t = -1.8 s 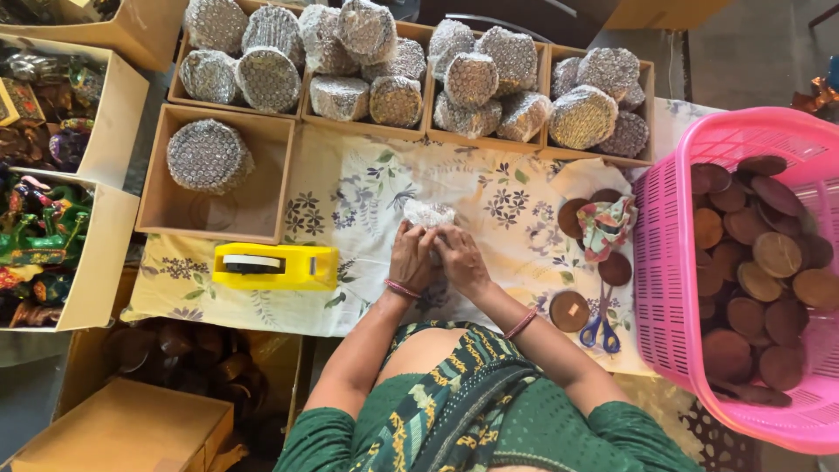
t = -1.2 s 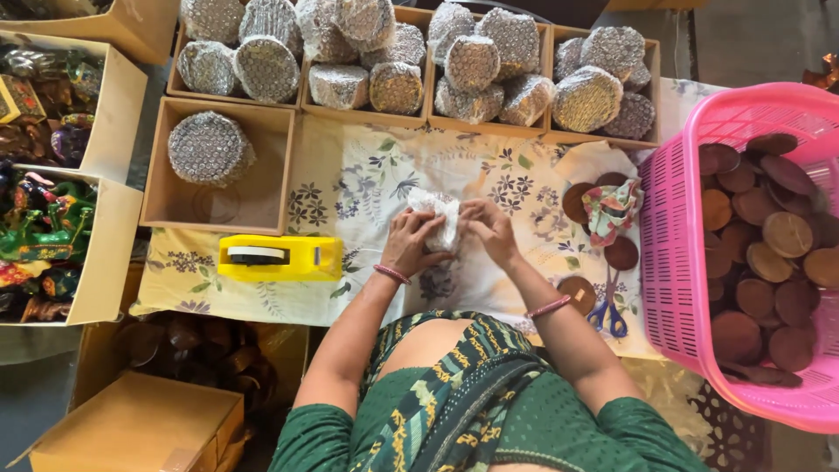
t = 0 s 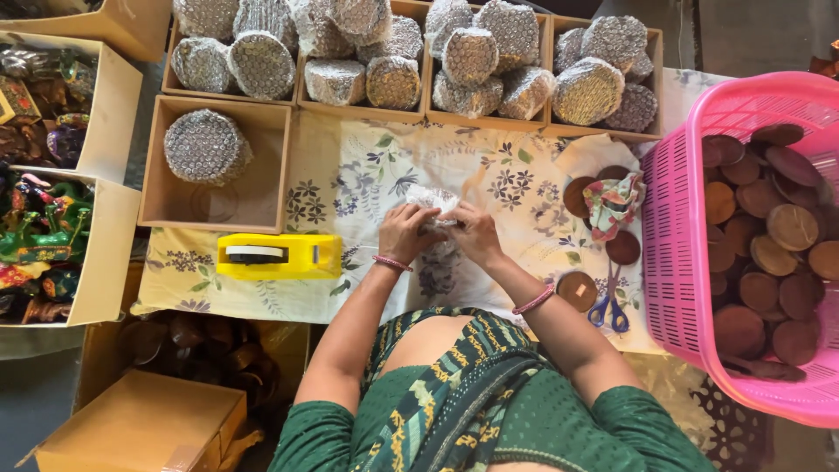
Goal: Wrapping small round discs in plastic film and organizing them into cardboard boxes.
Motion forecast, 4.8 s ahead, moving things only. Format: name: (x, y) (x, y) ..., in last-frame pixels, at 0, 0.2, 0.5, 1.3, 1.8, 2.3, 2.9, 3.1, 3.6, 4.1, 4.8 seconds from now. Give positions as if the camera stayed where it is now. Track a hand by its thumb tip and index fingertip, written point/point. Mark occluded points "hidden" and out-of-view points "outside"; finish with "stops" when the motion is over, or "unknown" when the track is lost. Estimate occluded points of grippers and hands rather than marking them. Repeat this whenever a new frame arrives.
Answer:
bubble-wrapped bundle of round discs: (431, 210) (433, 209) (422, 211) (431, 212) (431, 213) (432, 215) (422, 203) (417, 197) stops
left hand: (443, 238)/(436, 209) (443, 234)/(437, 215) (444, 231)/(432, 214) (430, 230)/(432, 223) (434, 255)/(433, 218) (436, 256)/(442, 218) (436, 240)/(441, 210) (432, 235)/(435, 207) (432, 236)/(435, 209) (433, 231)/(437, 208) (425, 233)/(433, 211)
right hand: (444, 225)/(443, 216) (445, 230)/(440, 221) (438, 223)/(433, 212) (444, 239)/(439, 236) (445, 246)/(437, 230) (465, 216)/(475, 200) (330, 245)/(319, 223) (300, 249)/(295, 234) (295, 243)/(304, 242) (323, 245)/(327, 245) (449, 214)/(445, 216)

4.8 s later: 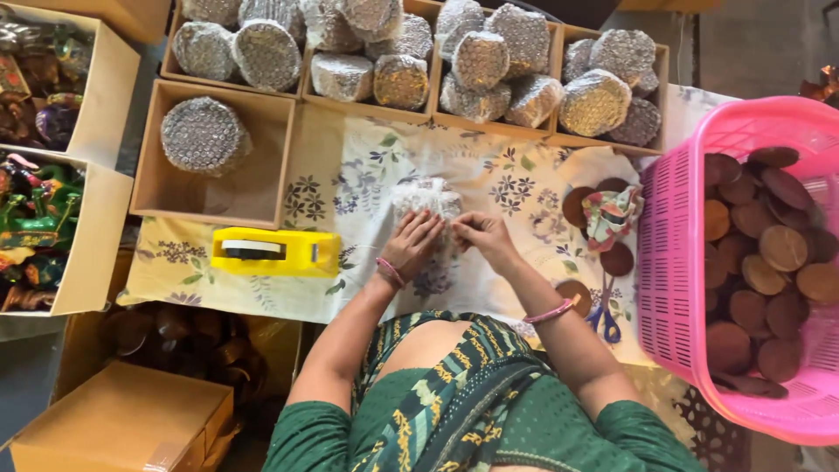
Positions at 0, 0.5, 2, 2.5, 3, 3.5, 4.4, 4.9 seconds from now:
bubble-wrapped bundle of round discs: (426, 206) (426, 208) (424, 206) (411, 202) (400, 195) (440, 209) (452, 215) (419, 209)
left hand: (432, 241)/(442, 220) (432, 248)/(433, 214) (432, 246)/(453, 231) (430, 258)/(442, 241) (403, 213)/(373, 196) (440, 228)/(430, 191) (449, 228)/(449, 195) (401, 211)/(391, 203)
right hand: (457, 224)/(453, 225) (442, 227)/(463, 198) (466, 238)/(477, 222) (394, 219)/(419, 162) (403, 235)/(421, 165) (454, 227)/(464, 193) (464, 225)/(468, 216) (422, 233)/(430, 214)

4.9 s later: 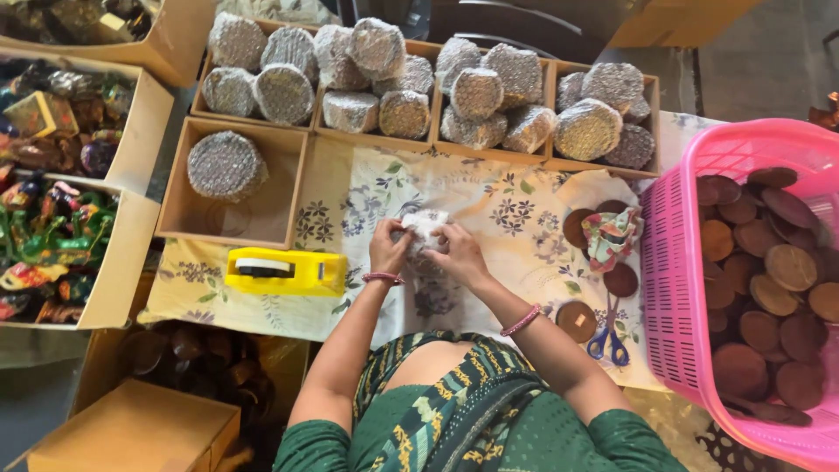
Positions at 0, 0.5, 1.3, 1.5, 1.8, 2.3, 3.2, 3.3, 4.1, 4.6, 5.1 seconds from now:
bubble-wrapped bundle of round discs: (423, 231) (425, 232) (428, 232) (427, 231) (431, 229) (436, 243) (430, 222) stops
left hand: (407, 234)/(397, 226) (412, 241)/(412, 237) (401, 255)/(409, 215) (406, 262)/(410, 209) (411, 256)/(421, 216) (419, 255)/(427, 223) (432, 249)/(423, 233) (432, 250)/(426, 236) (426, 244)/(428, 218) (425, 242)/(423, 240) (426, 258)/(432, 239)
right hand: (426, 253)/(434, 235) (429, 235)/(435, 236) (419, 242)/(431, 228) (418, 239)/(435, 228) (426, 241)/(428, 232) (459, 234)/(467, 226) (441, 223)/(443, 219) (441, 225)/(442, 218) (433, 242)/(430, 236) (440, 251)/(435, 235) (423, 249)/(423, 243)

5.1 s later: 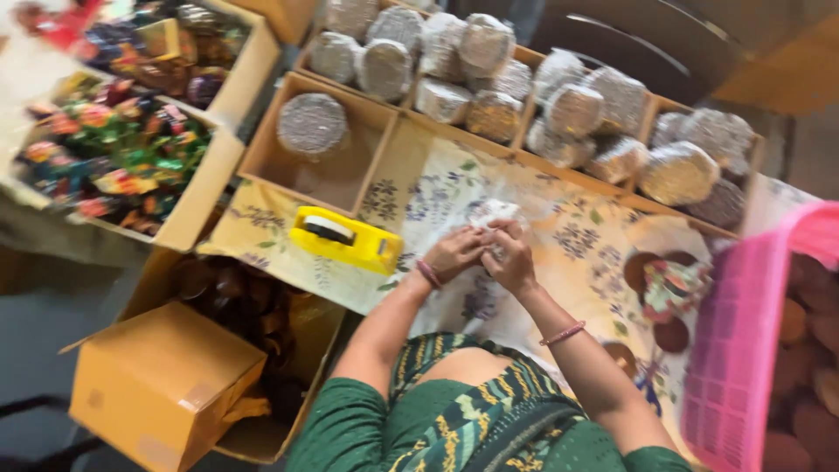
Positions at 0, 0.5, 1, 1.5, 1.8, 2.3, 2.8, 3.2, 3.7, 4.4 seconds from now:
left hand: (480, 261)/(492, 244) (484, 262)/(495, 245) (479, 259)/(494, 241) (477, 259)/(489, 241) (477, 262)/(489, 251) (480, 260)/(489, 251) (481, 260)/(486, 253) (479, 260)/(498, 245) (493, 271)/(517, 263) (459, 213)/(465, 211)
right hand: (482, 252)/(484, 246) (368, 234)/(371, 233) (393, 246)/(393, 246) (407, 245)/(406, 238) (503, 231)/(497, 233) (497, 245)/(506, 226) (494, 247)/(513, 240) (504, 265)/(528, 253) (534, 253)/(543, 246) (538, 230)/(532, 222)

